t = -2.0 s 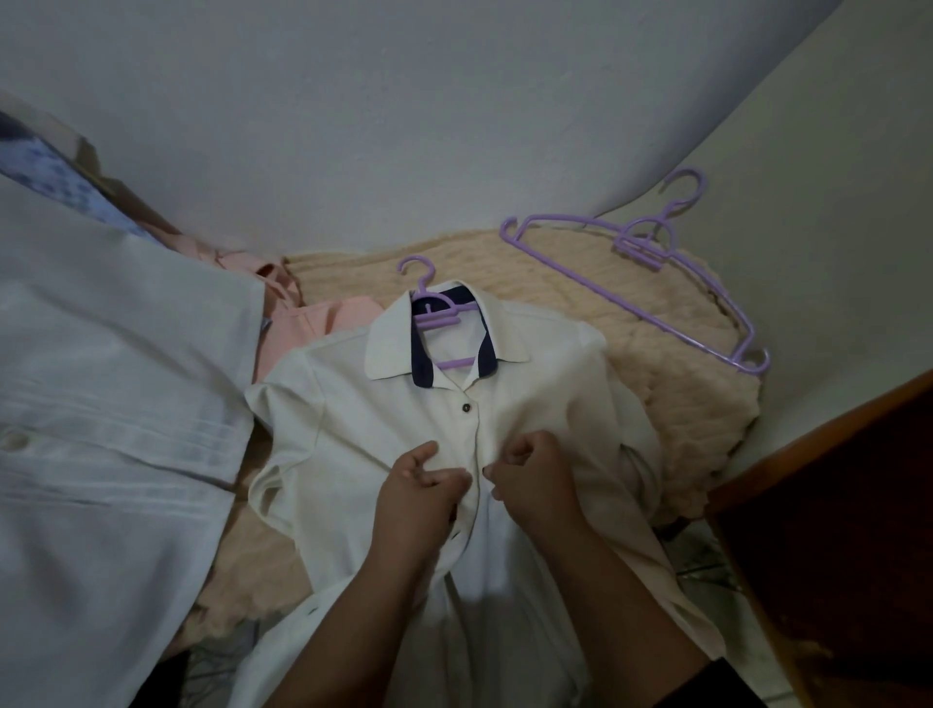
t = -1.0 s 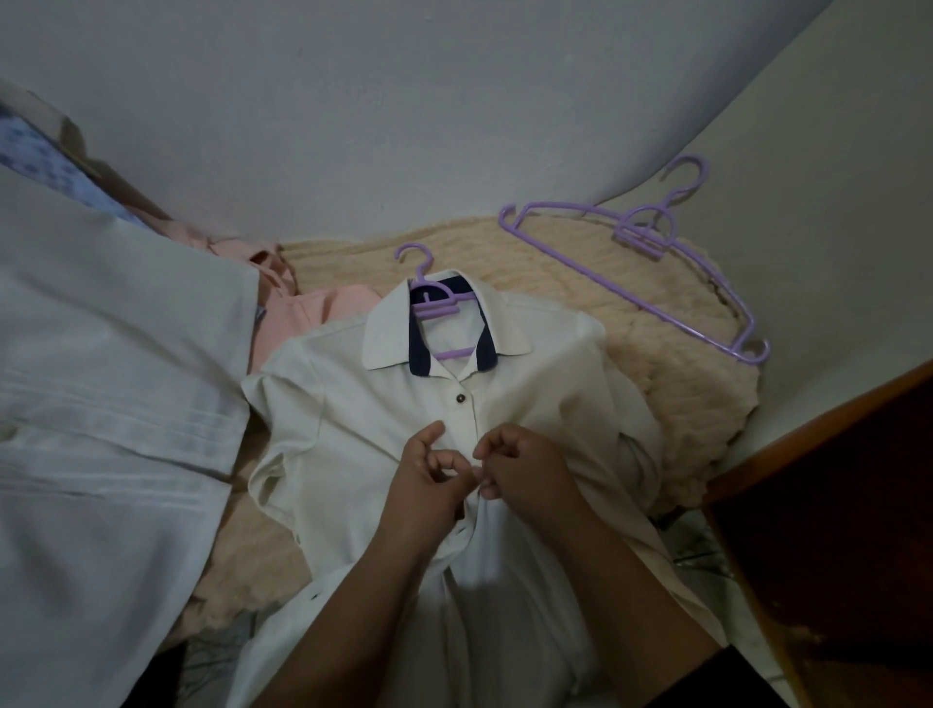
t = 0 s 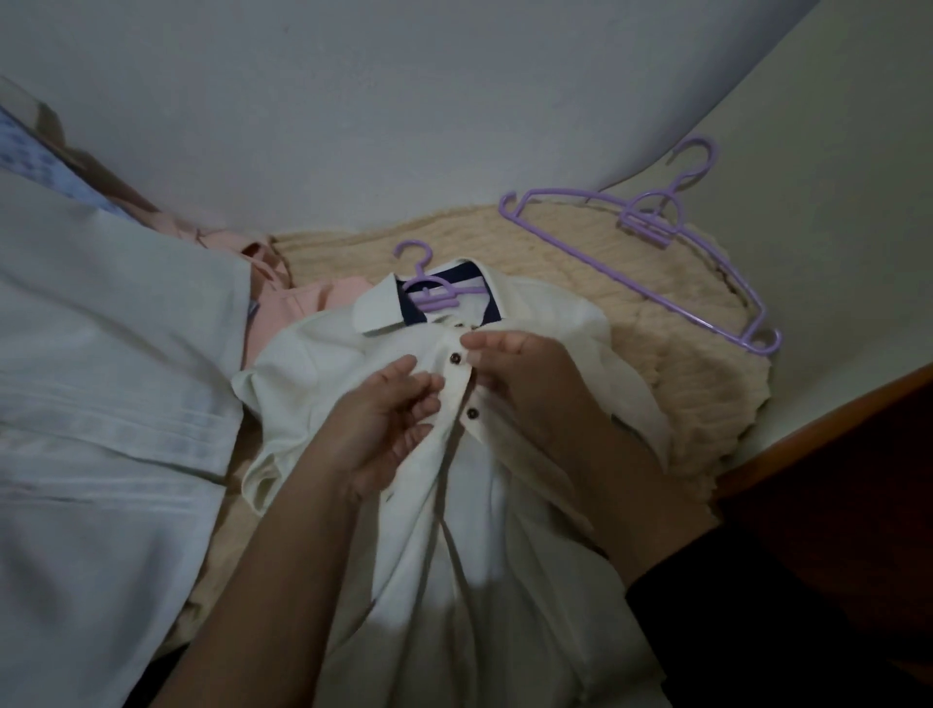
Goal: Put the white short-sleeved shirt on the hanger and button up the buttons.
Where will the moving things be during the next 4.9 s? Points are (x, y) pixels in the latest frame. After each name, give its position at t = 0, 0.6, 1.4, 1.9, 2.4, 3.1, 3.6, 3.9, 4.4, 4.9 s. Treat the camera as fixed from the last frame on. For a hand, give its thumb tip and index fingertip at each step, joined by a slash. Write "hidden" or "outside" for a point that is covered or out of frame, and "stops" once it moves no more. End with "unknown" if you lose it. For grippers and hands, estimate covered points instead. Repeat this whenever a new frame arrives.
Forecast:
white shirt with navy collar trim: (466, 445) (466, 453) (462, 462) (459, 464) (463, 463) (459, 447) (464, 389) (469, 403) stops
left hand: (429, 379)/(425, 359) (468, 485)/(442, 447) (471, 496)/(435, 449) (472, 487)/(432, 442) (473, 493)/(434, 446) (377, 399)/(362, 354) (396, 349)/(383, 287) (436, 393)/(425, 347) (459, 445)/(447, 401) (462, 442)/(439, 414)
right hand: (469, 360)/(458, 348) (481, 469)/(474, 443) (487, 488)/(495, 465) (473, 471)/(480, 462) (480, 476)/(492, 453) (500, 399)/(496, 376) (520, 325)/(511, 285) (526, 394)/(530, 342) (512, 435)/(498, 400) (483, 434)/(496, 412)

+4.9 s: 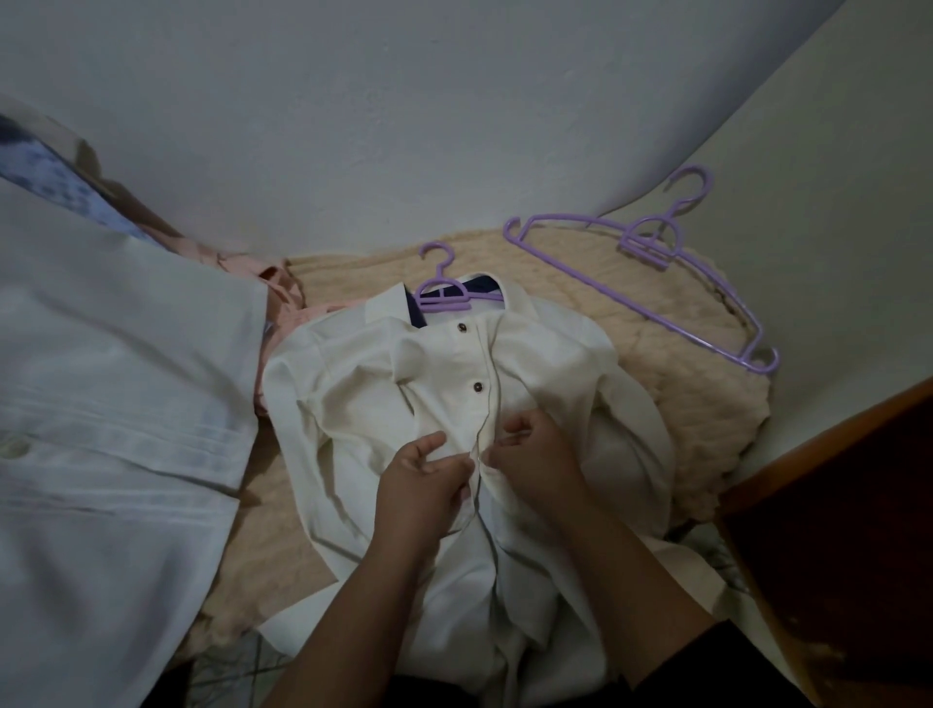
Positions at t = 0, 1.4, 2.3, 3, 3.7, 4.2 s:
left hand: (468, 458)/(446, 431) (475, 469)/(462, 455) (439, 489)/(446, 464) (450, 494)/(440, 471) (465, 509)/(462, 482) (460, 499)/(474, 488)
right hand: (488, 451)/(501, 429) (493, 455)/(474, 452) (493, 499)/(498, 501) (489, 479)/(488, 490) (481, 488)/(473, 503) (480, 482)/(466, 480)

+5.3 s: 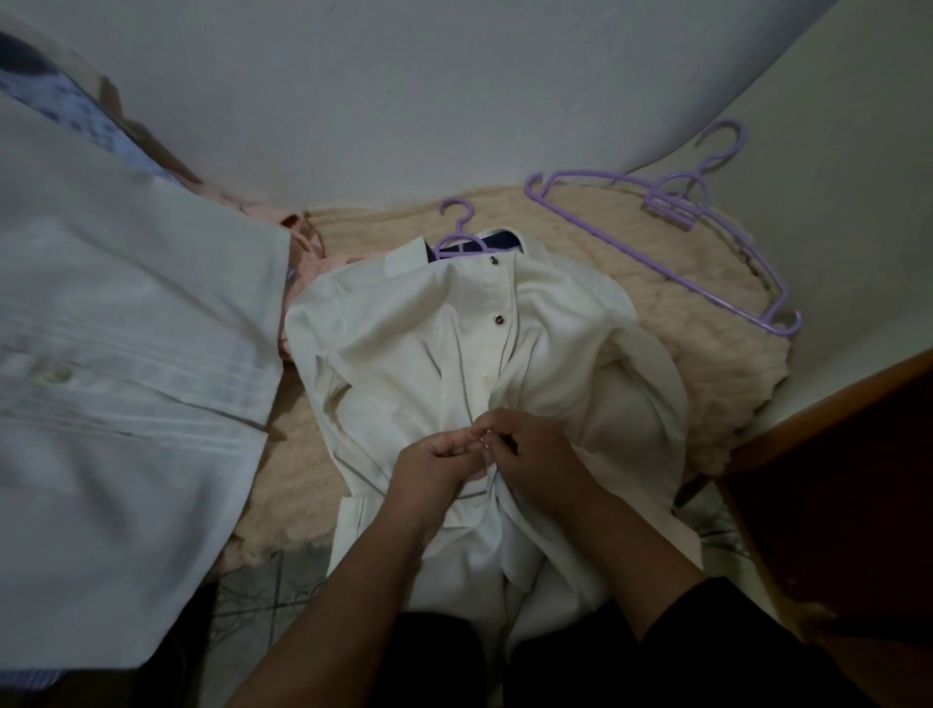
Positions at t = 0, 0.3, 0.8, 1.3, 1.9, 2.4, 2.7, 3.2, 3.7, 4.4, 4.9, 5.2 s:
white shirt with navy collar trim: (488, 387) (488, 386) (489, 386) (488, 386) (488, 387) (474, 352) (486, 369) (487, 375) (501, 372) (476, 367) (478, 342) (503, 256)
purple plastic hanger: (462, 250) (462, 250) (462, 250) (462, 250) (462, 250) (462, 250) (462, 250) (462, 250) (462, 250) (461, 245) (463, 205) outside
left hand: (488, 458)/(492, 435) (493, 457)/(485, 434) (489, 459)/(483, 436) (487, 461)/(483, 438) (478, 446)/(485, 451) (484, 400)/(468, 392) (476, 419)/(458, 400) (476, 435)/(461, 409) (478, 367)/(459, 352) (461, 255)/(435, 219) (455, 221)/(439, 172) (483, 4)/outside
right hand: (492, 434)/(472, 432) (494, 438)/(482, 428) (490, 443)/(484, 430) (490, 443)/(486, 434) (491, 442)/(487, 433) (499, 348)/(489, 334) (523, 407)/(517, 390) (540, 433)/(534, 407) (524, 376)/(527, 372) (472, 255)/(473, 221) (469, 225)/(469, 179) outside

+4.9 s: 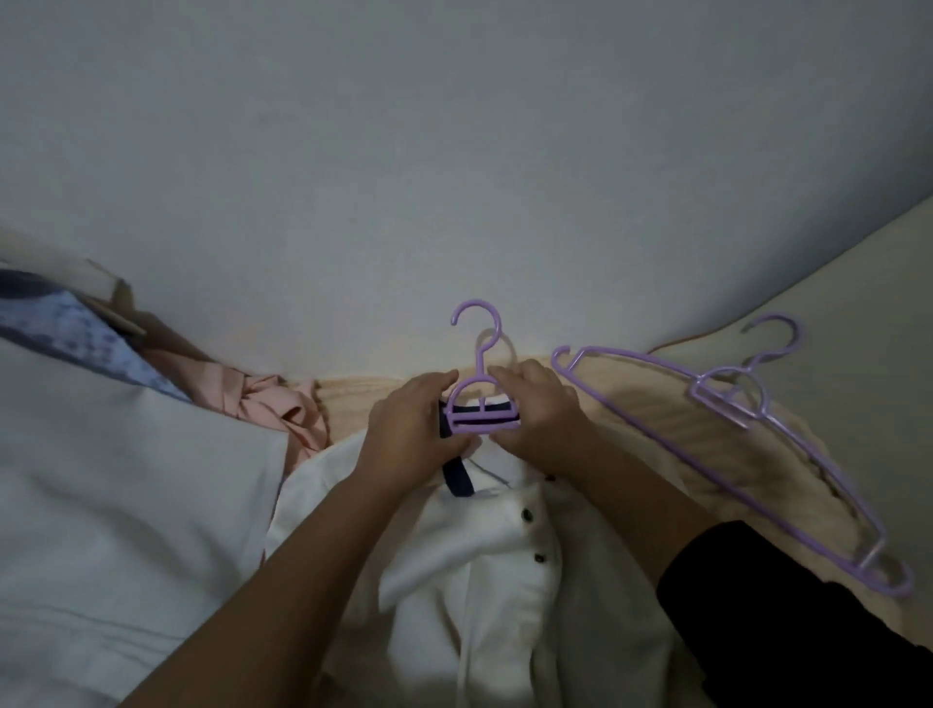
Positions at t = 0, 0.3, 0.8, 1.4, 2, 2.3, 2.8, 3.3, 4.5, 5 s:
white shirt with navy collar trim: (496, 591) (522, 580) hidden hidden hidden hidden hidden hidden hidden hidden
purple plastic hanger: (483, 413) (507, 302) hidden hidden hidden hidden hidden hidden hidden hidden
left hand: (473, 432)/(457, 373) (509, 329)/(474, 187) unknown
right hand: (489, 433)/(489, 377) (517, 312)/(512, 179) unknown

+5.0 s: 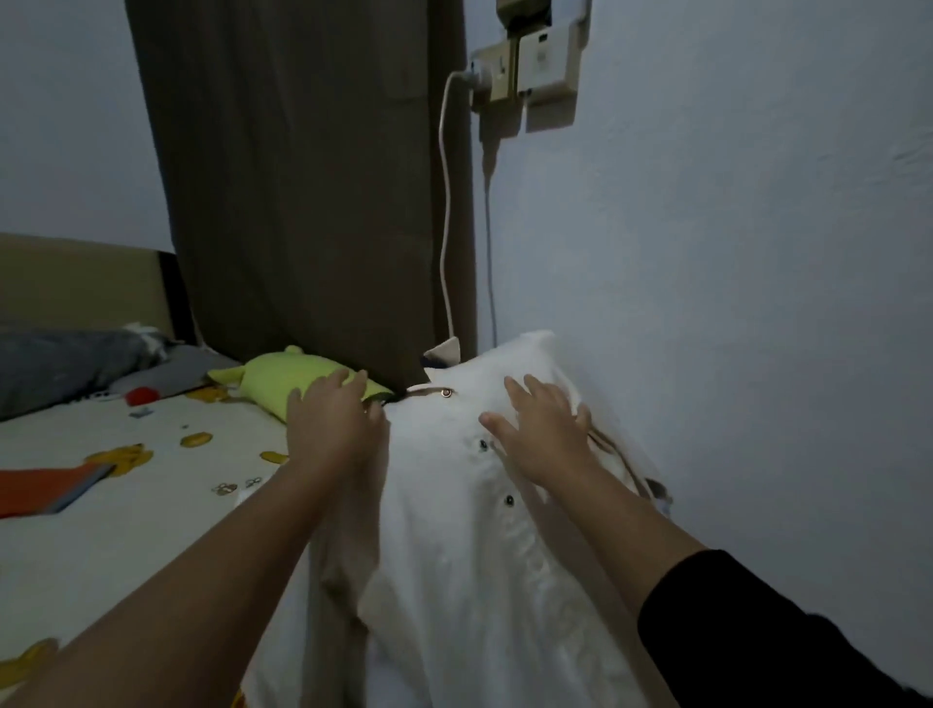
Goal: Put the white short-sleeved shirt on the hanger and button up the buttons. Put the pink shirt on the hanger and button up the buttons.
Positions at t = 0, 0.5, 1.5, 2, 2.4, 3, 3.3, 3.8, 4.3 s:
white shirt with navy collar trim: (488, 526) (645, 637) stops
left hand: (379, 396)/(360, 368) (541, 475)/(523, 419) outside outside outside outside outside outside outside
right hand: (486, 407)/(508, 371) (569, 487)/(595, 442) outside outside outside outside outside outside outside

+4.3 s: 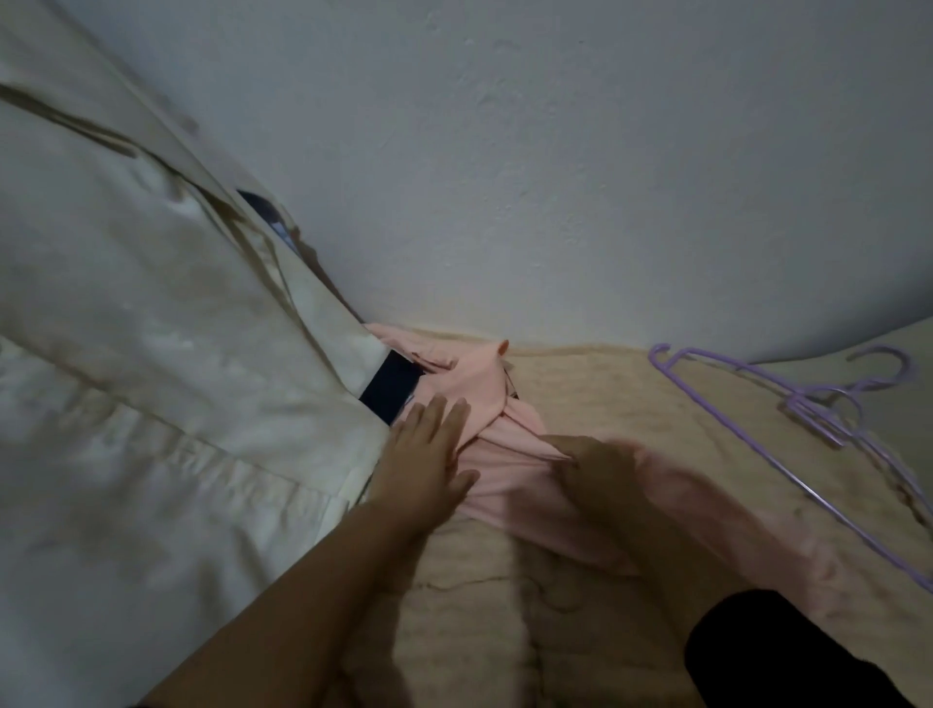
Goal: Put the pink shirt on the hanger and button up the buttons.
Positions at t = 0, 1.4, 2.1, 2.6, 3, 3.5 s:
pink shirt: (532, 474) (665, 505) hidden hidden hidden hidden
left hand: (478, 466)/(463, 394) (649, 286)/(639, 261) unknown
right hand: (561, 458)/(537, 433) (682, 334)/(658, 326) unknown

